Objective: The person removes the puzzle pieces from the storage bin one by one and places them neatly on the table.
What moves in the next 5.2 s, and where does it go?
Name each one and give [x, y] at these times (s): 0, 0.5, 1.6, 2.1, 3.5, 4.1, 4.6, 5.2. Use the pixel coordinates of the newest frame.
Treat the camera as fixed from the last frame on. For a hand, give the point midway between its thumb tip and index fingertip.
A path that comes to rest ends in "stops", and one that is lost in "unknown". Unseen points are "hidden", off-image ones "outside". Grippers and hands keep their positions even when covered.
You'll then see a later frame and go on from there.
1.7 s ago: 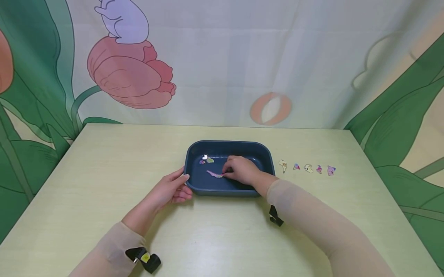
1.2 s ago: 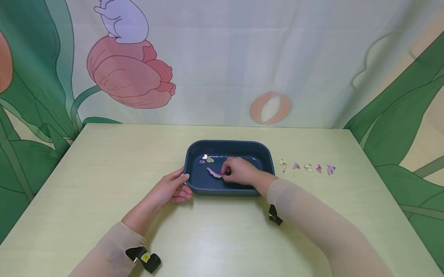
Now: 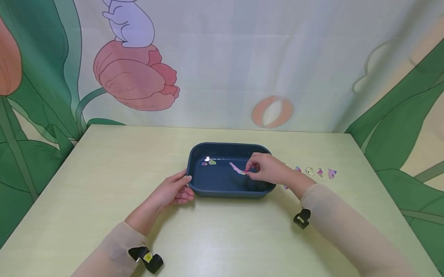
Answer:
long curved purple puzzle piece: [237, 169] [248, 168] [280, 168] [291, 173] [301, 186] stops
right hand: [246, 171] [256, 171] [282, 172] [293, 177] [301, 187] [289, 163] [257, 158] [224, 156]

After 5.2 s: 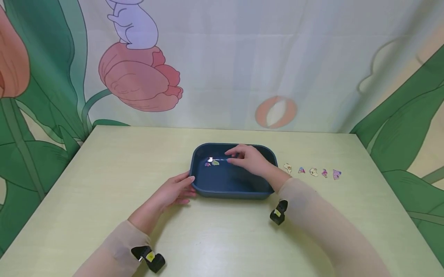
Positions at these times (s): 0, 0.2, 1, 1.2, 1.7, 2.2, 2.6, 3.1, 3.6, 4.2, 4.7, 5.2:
green puzzle piece: [215, 163] [215, 163] [215, 163] [214, 163] [217, 169] [217, 171] [217, 172] [218, 169] [234, 164] [260, 162] [279, 167] [293, 173]
right hand: [227, 156] [219, 156] [217, 163] [217, 165] [218, 167] [217, 170] [217, 171] [218, 168] [233, 164] [256, 162] [274, 166] [288, 171]

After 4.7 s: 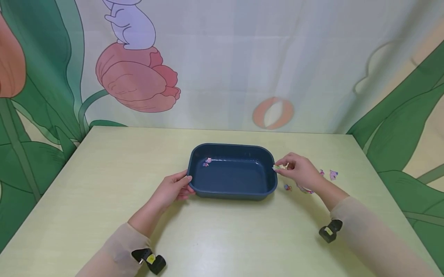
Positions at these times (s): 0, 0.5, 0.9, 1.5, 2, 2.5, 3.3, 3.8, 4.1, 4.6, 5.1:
green puzzle piece: [276, 168] [291, 173] [298, 176] [309, 181] [313, 185] stops
right hand: [271, 167] [285, 171] [293, 174] [301, 177] [306, 181] [304, 181] [281, 164] [260, 158] [250, 156] [232, 156] [216, 154]

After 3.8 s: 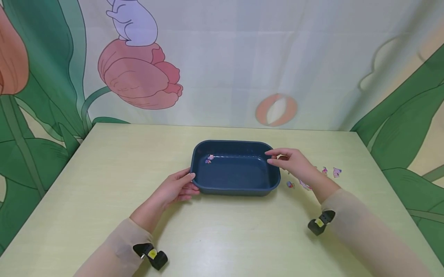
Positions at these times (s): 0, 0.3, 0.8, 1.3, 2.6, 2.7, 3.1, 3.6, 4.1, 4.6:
pink and purple puzzle piece: [210, 157] [210, 157] [210, 157] [210, 157] [210, 159] [211, 160] [212, 168] stops
tiny purple puzzle piece: [208, 162] [208, 162] [208, 162] [208, 162] [207, 163] [208, 166] [210, 173] stops
right hand: [263, 155] [252, 154] [234, 154] [218, 151] [211, 162] [212, 164] [212, 166] stops

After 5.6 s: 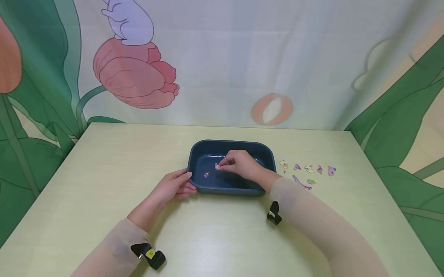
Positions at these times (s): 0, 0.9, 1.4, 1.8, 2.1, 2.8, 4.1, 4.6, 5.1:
pink and purple puzzle piece: [217, 166] [236, 165] [249, 164] [261, 167] [271, 167] [295, 172] [319, 181] [323, 182] [323, 183]
right hand: [219, 167] [237, 166] [250, 165] [260, 167] [269, 167] [292, 171] [313, 180] [315, 180] [313, 167]

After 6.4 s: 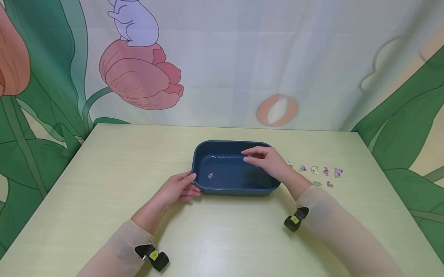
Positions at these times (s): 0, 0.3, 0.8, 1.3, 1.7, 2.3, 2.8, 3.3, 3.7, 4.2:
tiny purple puzzle piece: [210, 175] [210, 175] [210, 175] [210, 175] [210, 176] [209, 184] [210, 184] [212, 171] [225, 169] [243, 164]
right hand: [243, 155] [231, 156] [214, 160] [213, 171] [213, 175] [211, 181] [213, 181] [214, 169] [227, 167] [244, 164]

